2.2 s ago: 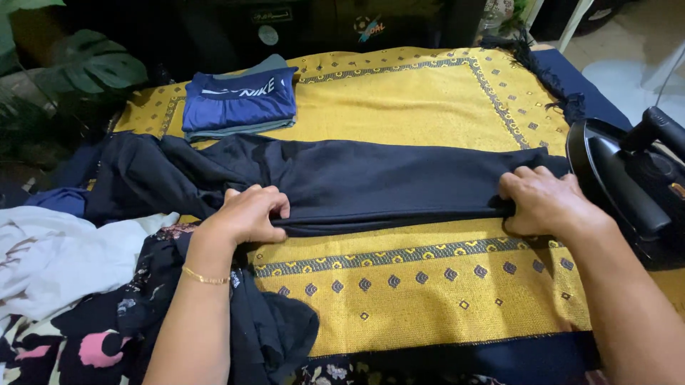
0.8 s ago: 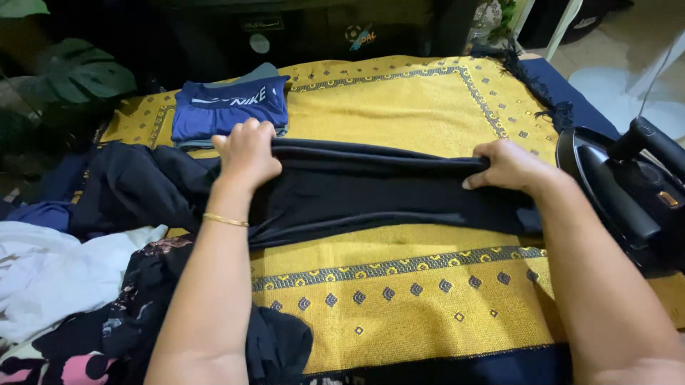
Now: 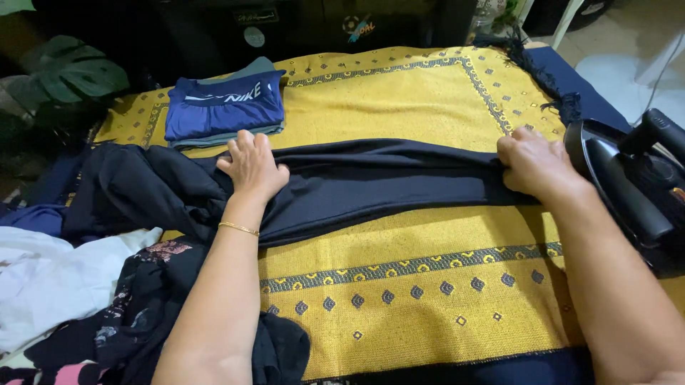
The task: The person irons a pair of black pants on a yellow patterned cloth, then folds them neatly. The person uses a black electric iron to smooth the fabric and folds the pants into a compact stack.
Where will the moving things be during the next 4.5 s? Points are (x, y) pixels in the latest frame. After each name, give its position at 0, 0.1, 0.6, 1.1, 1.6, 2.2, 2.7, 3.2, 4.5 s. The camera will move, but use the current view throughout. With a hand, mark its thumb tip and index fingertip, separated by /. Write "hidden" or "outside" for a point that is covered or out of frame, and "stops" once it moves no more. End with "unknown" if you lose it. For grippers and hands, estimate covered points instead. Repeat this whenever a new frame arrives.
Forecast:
left hand: (282, 169)/(264, 150) (276, 169)/(276, 145) (304, 170)/(306, 152) (303, 171)/(307, 151) (324, 169)/(312, 169) (306, 151)/(306, 149) (319, 161)/(322, 156) (316, 160)/(319, 158) (251, 173)/(258, 159)
right hand: (517, 177)/(507, 167) (513, 174)/(513, 172) (503, 146)/(493, 142) (518, 193)/(519, 191) (514, 183)/(512, 174) (506, 160)/(518, 145) (528, 194)/(522, 194) (524, 175)/(525, 167) (515, 174)/(502, 158)

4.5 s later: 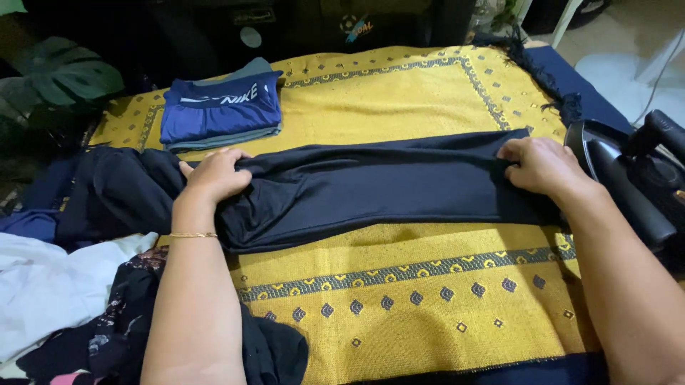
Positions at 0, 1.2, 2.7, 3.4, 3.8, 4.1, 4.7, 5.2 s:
black electric iron: (642, 180) (642, 180) (642, 180) (642, 180) (646, 180) (608, 155) (464, 164) (462, 170)
left hand: (246, 174)/(252, 160) (286, 238)/(276, 228) (337, 189)/(323, 163) (349, 196)/(345, 168) (349, 197)/(344, 169) (348, 196)/(339, 167) (359, 203)/(334, 164) (358, 208)/(334, 164)
right hand: (514, 173)/(500, 157) (485, 150)/(507, 151) (461, 169)/(467, 147) (626, 125)/(674, 105) (639, 145)/outside (582, 104)/(639, 93) (444, 138)/(467, 125) (440, 146)/(469, 132)

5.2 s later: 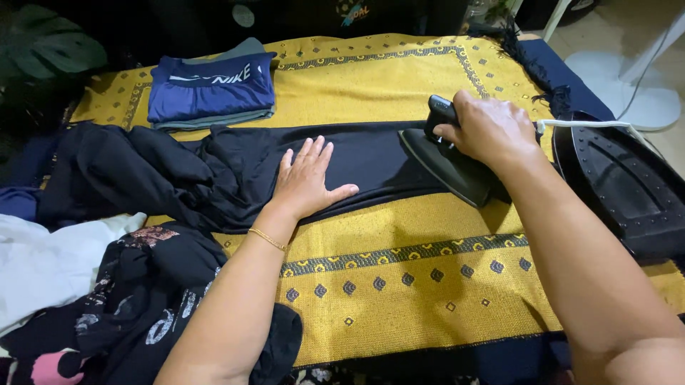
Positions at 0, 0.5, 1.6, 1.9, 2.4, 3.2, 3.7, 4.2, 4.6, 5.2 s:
black electric iron: (458, 155) (457, 161) (430, 142) (421, 161) (426, 146) (477, 139) (493, 137) (519, 157) (518, 160) (470, 169)
right hand: (438, 130)/(467, 117) (438, 132)/(463, 121) (408, 118)/(432, 103) (401, 141)/(423, 124) (404, 123)/(426, 110) (468, 107)/(494, 94) (479, 107)/(510, 94) (507, 121)/(545, 114) (506, 123)/(545, 114) (451, 141)/(483, 129)

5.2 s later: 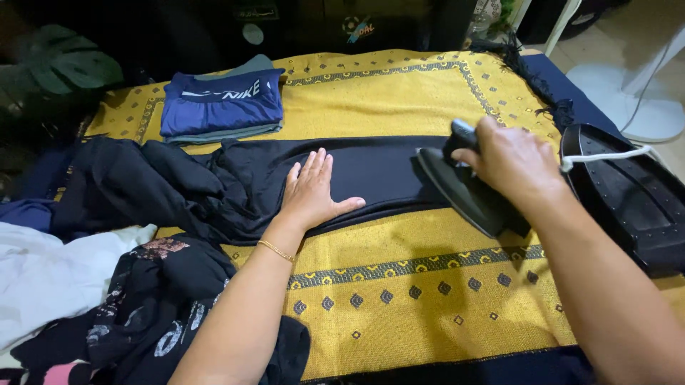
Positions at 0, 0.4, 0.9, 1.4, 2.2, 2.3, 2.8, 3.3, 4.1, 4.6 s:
black electric iron: (474, 184) (438, 172) (409, 166) (389, 154) (365, 157) (363, 152) (364, 185) (387, 194) (341, 199) (332, 201)
left hand: (362, 202)/(329, 156) (350, 209)/(316, 160) (307, 220)/(275, 163) (310, 229)/(283, 169) (308, 209)/(280, 168) (300, 195)/(278, 165) (265, 190)/(269, 171) (262, 188)/(264, 168) (239, 174)/(241, 153) (229, 166)/(234, 153)
right hand: (455, 156)/(486, 145) (419, 155)/(437, 138) (383, 150)/(402, 128) (362, 136)/(380, 116) (338, 143)/(352, 120) (336, 135)/(349, 115) (336, 175)/(352, 149) (364, 186)/(376, 155) (310, 197)/(318, 158) (303, 204)/(309, 162)

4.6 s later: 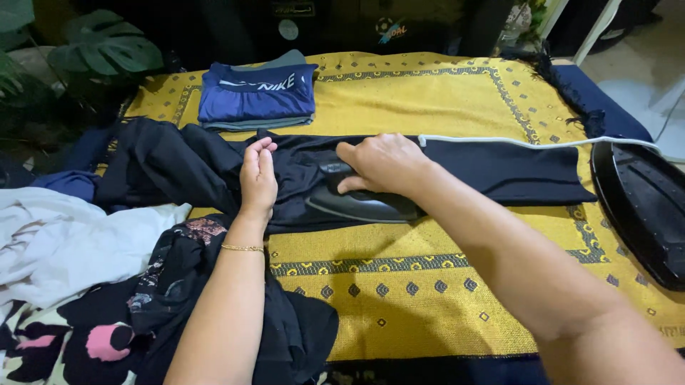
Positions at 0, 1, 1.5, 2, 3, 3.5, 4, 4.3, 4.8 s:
black electric iron: (366, 192) (437, 164) (452, 159) (423, 155) (369, 146) (362, 147) (399, 153) (438, 151) (458, 156)
left hand: (263, 153)/(269, 141) (334, 206)/(327, 168) (364, 201)/(358, 163) (362, 213)/(332, 162) (296, 173)/(278, 143) (282, 168)/(277, 144) (304, 162)/(275, 147) (306, 166)/(274, 147) (359, 198)/(352, 163)
right hand: (338, 194)/(345, 153) (420, 144)/(444, 127) (432, 136)/(461, 124) (396, 139)/(419, 119) (339, 136)/(354, 109) (334, 136)/(347, 109) (375, 130)/(395, 108) (417, 126)/(438, 109) (439, 131)/(462, 116)

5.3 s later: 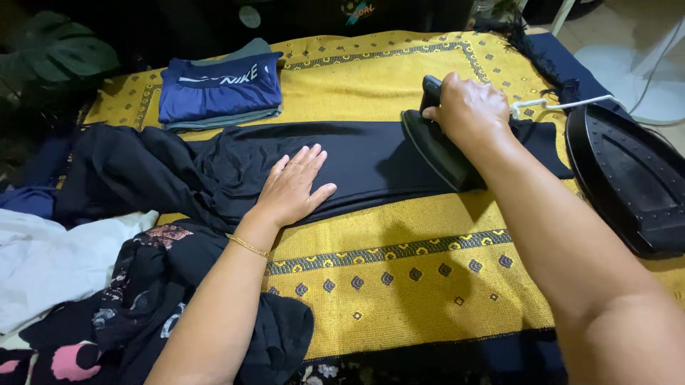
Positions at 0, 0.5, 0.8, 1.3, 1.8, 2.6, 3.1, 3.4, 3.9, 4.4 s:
black electric iron: (449, 139) (464, 138) (480, 143) (498, 141) (513, 145) (533, 156) (502, 155) (486, 144) (429, 147) (381, 148)
left hand: (333, 189)/(325, 156) (332, 189)/(324, 155) (330, 187)/(322, 154) (330, 188)/(322, 154) (330, 189)/(322, 154) (330, 189)/(322, 154) (332, 188)/(324, 154) (332, 187)/(323, 153) (282, 163)/(261, 136) (255, 171)/(253, 153)
right hand: (430, 111)/(455, 95) (445, 112)/(475, 94) (458, 115)/(499, 103) (479, 113)/(518, 98) (495, 116)/(535, 101) (519, 121)/(567, 109) (480, 128)/(519, 119) (466, 114)/(505, 103) (404, 130)/(428, 109) (354, 139)/(369, 109)

